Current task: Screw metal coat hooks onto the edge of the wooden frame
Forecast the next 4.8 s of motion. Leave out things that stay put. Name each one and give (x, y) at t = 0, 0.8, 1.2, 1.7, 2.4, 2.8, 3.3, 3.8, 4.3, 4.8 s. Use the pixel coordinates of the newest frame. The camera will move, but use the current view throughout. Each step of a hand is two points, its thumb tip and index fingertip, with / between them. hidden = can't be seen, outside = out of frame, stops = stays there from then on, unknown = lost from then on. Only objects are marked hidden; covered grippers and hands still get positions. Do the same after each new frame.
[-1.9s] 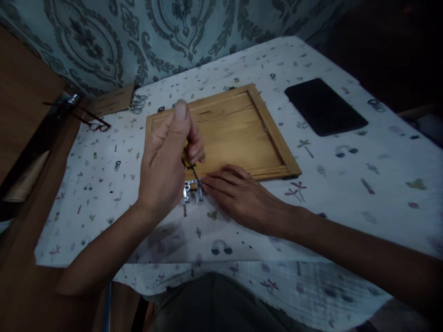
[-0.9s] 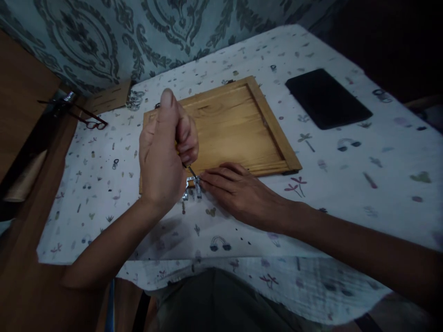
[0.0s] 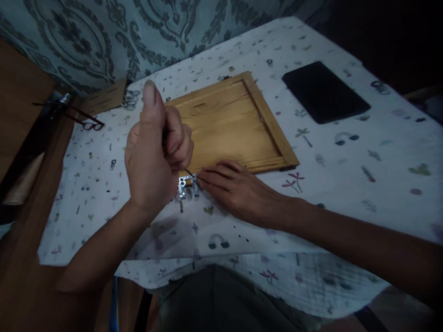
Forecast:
yellow and black screwdriver: (173, 157) (172, 157) (163, 155) (175, 159) (176, 156) (176, 157) (153, 155) (161, 160) (155, 153) (163, 155)
left hand: (146, 73)/(163, 152) (159, 56)/(167, 149) (134, 86)/(172, 140) (134, 49)/(174, 151) (154, 74)/(175, 148) (161, 67)/(176, 148) (111, 72)/(152, 146) (142, 81)/(165, 163) (117, 88)/(157, 149) (136, 95)/(167, 149)

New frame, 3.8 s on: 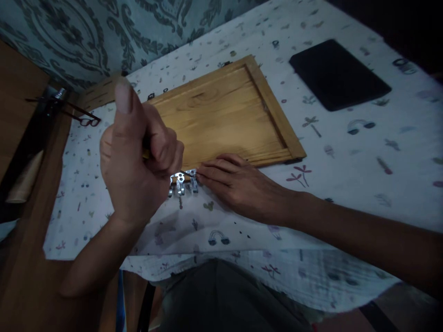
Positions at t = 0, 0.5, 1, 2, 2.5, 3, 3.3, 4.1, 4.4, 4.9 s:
yellow and black screwdriver: (150, 155) (145, 148) (154, 150) (166, 151) (172, 149) (176, 150) (155, 143) (149, 156) stops
left hand: (122, 63)/(154, 158) (97, 75)/(145, 143) (120, 82)/(157, 143) (141, 72)/(170, 140) (163, 81)/(172, 135) (175, 77)/(171, 130) (117, 50)/(137, 131) (99, 91)/(140, 144) (96, 86)/(140, 147) (106, 93)/(145, 149)

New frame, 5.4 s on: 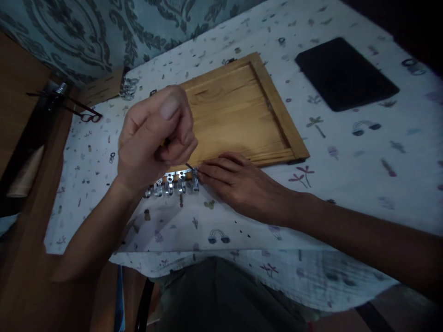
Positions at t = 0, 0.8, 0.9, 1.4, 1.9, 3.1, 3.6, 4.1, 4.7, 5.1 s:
yellow and black screwdriver: (172, 149) (178, 150) (179, 150) (179, 148) (178, 143) (176, 146) hidden hidden (158, 158) (160, 157)
left hand: (175, 76)/(172, 133) (206, 110)/(218, 123) (207, 109)/(220, 124) (209, 108)/(221, 121) (197, 145)/(209, 139) (202, 140)/(184, 143) unknown

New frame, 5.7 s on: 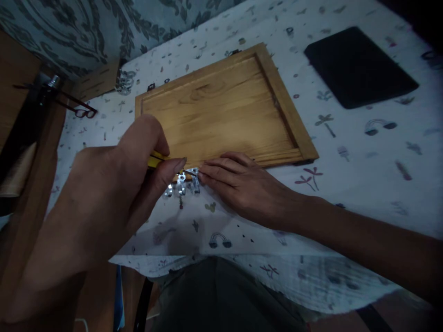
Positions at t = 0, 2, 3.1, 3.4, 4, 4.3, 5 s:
yellow and black screwdriver: (161, 162) hidden (233, 111) (272, 91) (299, 98) stops
right hand: (214, 184)/(198, 178) (225, 180)/(208, 174) (231, 116)/(229, 110) (272, 96)/(270, 86) (298, 96)/(297, 97) (301, 91)/(297, 98) (301, 92)/(295, 102)

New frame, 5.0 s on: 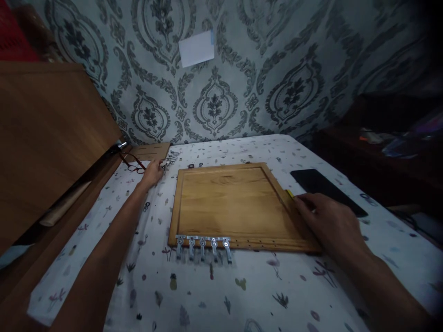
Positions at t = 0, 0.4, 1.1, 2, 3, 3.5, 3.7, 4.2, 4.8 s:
yellow and black screwdriver: (295, 200) (295, 200) (295, 200) (300, 210) stops
silver metal coat hook: (165, 162) (165, 164) (165, 163) (263, 294) (243, 252) (240, 248) stops
left hand: (167, 167)/(164, 161) (168, 167)/(166, 163) (168, 162)/(166, 159) (235, 282)/(246, 280) (222, 234)/(232, 240) (222, 234)/(232, 241) (221, 234)/(232, 242) (219, 237)/(234, 247) (222, 248)/(235, 245)
right hand: (297, 199)/(294, 203) (297, 200)/(294, 203) (297, 201)/(294, 204) (276, 298)/(269, 289) (245, 264)/(243, 272) (241, 259)/(239, 268) (240, 257)/(237, 267) (238, 258)/(237, 269) (241, 266)/(238, 277)

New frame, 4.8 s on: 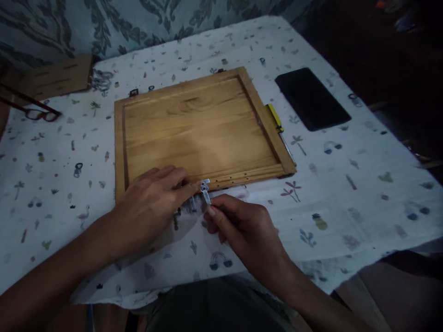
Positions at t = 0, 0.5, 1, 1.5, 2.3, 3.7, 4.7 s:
yellow and black screwdriver: (279, 126) (279, 126) (279, 126) (279, 126) hidden (249, 168) (241, 167)
left hand: (184, 197)/(201, 188) (184, 197)/(202, 188) (176, 198)/(199, 187) (174, 193)/(200, 188) (172, 194)/(198, 188) (175, 197)/(199, 189) (174, 186)/(195, 182)
right hand: (208, 208)/(204, 218) (208, 208)/(203, 220) (224, 208)/(214, 201) (289, 129)/(283, 118) (326, 130)/(308, 139) (232, 162)/(232, 173) (228, 159)/(233, 164)

